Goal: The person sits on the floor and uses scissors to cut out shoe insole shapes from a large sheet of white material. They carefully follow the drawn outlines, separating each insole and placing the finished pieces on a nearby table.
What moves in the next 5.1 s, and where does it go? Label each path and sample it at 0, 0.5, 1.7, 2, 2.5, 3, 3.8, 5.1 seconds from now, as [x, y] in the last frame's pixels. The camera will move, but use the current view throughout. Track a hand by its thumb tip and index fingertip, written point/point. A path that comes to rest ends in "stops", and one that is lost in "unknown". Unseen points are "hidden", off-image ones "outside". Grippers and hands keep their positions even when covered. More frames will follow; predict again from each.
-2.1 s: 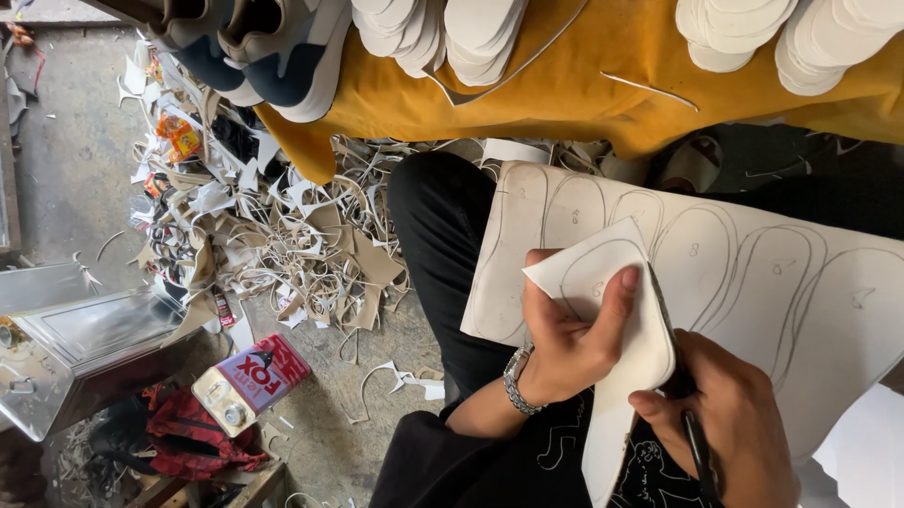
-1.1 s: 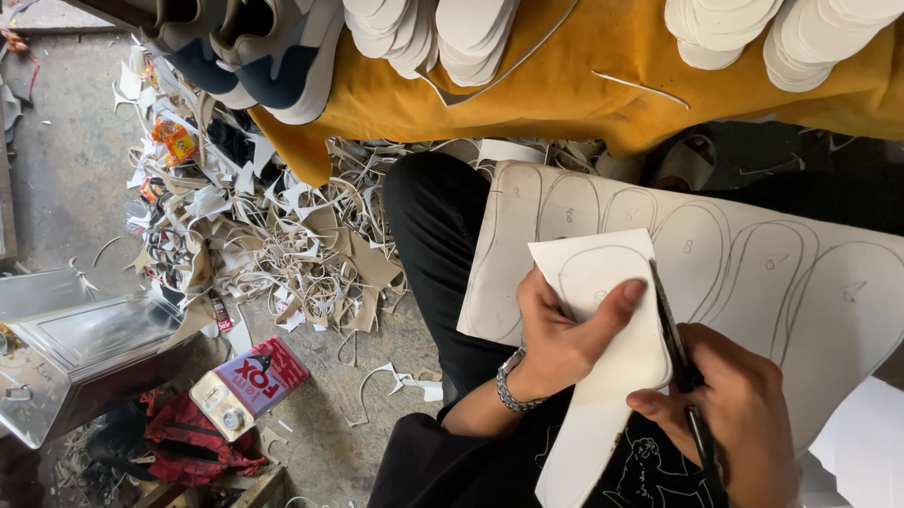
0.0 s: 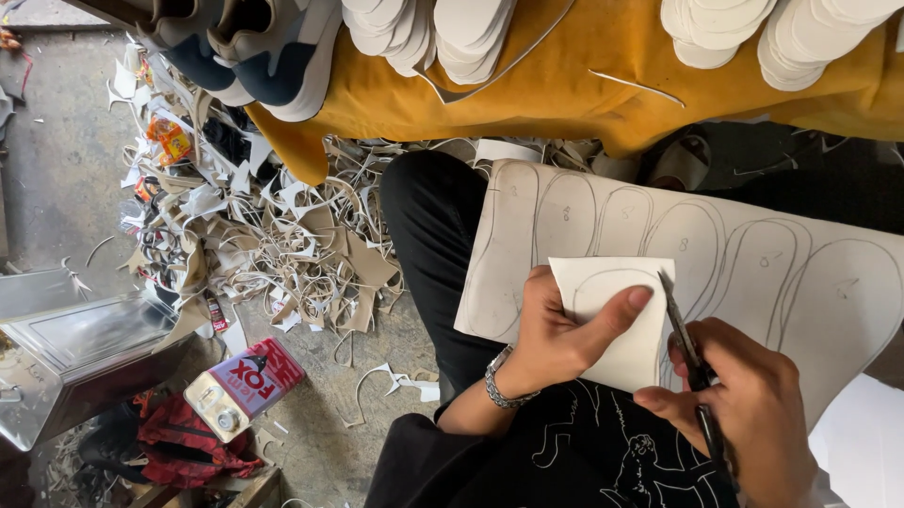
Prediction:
white insole piece with drawn outline: [624, 343] [621, 358] [616, 401] [607, 405] [589, 343] [579, 337] [563, 329] [529, 288]
black-handled scissors: [695, 367] [714, 378] [752, 379] [748, 376] [759, 366] [726, 368] [736, 371] [731, 377]
left hand: [643, 295]/[616, 324] [660, 317]/[645, 328] [697, 366]/[693, 364] [696, 369]/[643, 367] [568, 334]/[588, 333] [709, 314]/[707, 372] [686, 322]/[677, 367] [657, 349]/[636, 358]
right hand: [638, 389]/[688, 375] [652, 401]/[713, 381] [680, 415]/[763, 387] [681, 407]/[757, 383] [698, 381]/[737, 373] [671, 383]/[713, 360] [675, 392]/[714, 363] [665, 399]/[721, 371]

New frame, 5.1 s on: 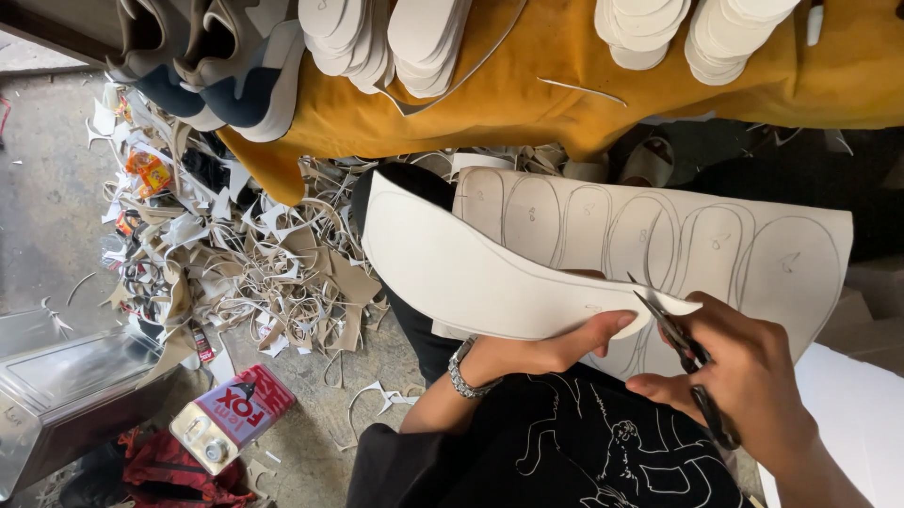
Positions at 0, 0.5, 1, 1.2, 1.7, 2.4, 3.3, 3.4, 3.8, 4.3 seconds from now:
white insole piece with drawn outline: [497, 285] [503, 258] [533, 239] [521, 230] [531, 237] [520, 258] [533, 278] [534, 275] [537, 286] [580, 286]
black-handled scissors: [688, 353] [688, 354] [687, 355] [681, 356] [676, 355] [653, 366] [643, 380] [642, 379] [637, 379] [653, 376]
left hand: [619, 333]/[603, 344] [564, 332]/[609, 331] [607, 319]/[616, 308] [608, 318]/[610, 319] [620, 330]/[621, 325] [557, 298]/[560, 288] [592, 324]/[545, 365] [595, 316]/[538, 363] [604, 323]/[563, 356] [601, 320]/[573, 337]
right hand: [628, 379]/[681, 349] [629, 388]/[686, 355] [625, 380]/[692, 351] [622, 382]/[676, 349] [615, 378]/[667, 342] [598, 390]/[647, 356] [636, 357]/[632, 365] [638, 359]/[635, 375] [655, 389]/[628, 381] [637, 353]/[642, 375]

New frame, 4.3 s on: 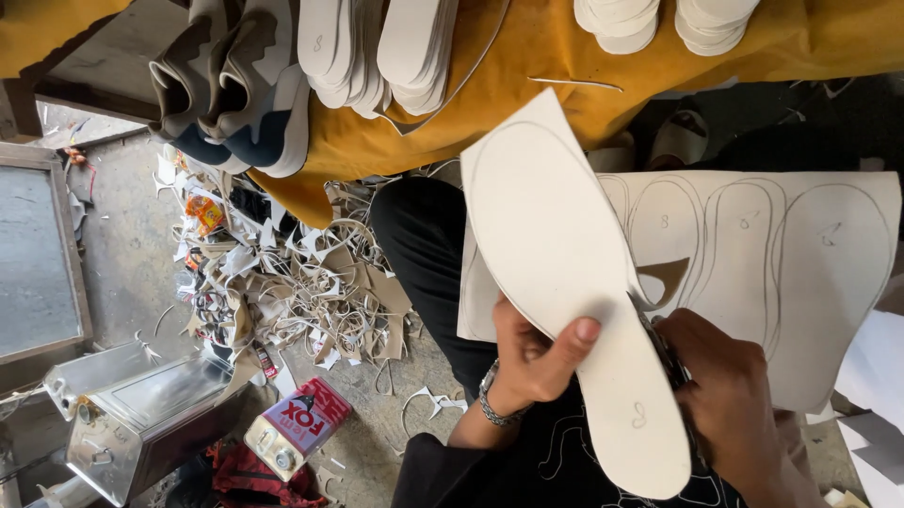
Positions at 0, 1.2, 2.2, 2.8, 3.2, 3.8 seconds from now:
white insole piece with drawn outline: [576, 282] [591, 286] [593, 289] [595, 283] stops
black-handled scissors: [674, 367] [679, 339] [688, 348] [684, 353] [690, 354] [697, 349]
left hand: [597, 315]/[576, 334] [607, 303]/[594, 313] [619, 312]/[608, 311] [609, 283]/[590, 302] [619, 288]/[598, 310] [619, 291]/[601, 277]
right hand: [654, 344]/[662, 367] [681, 332]/[677, 353] [704, 375]/[678, 345] [699, 376]/[675, 347] [706, 375]/[683, 353] [679, 360]/[681, 345]

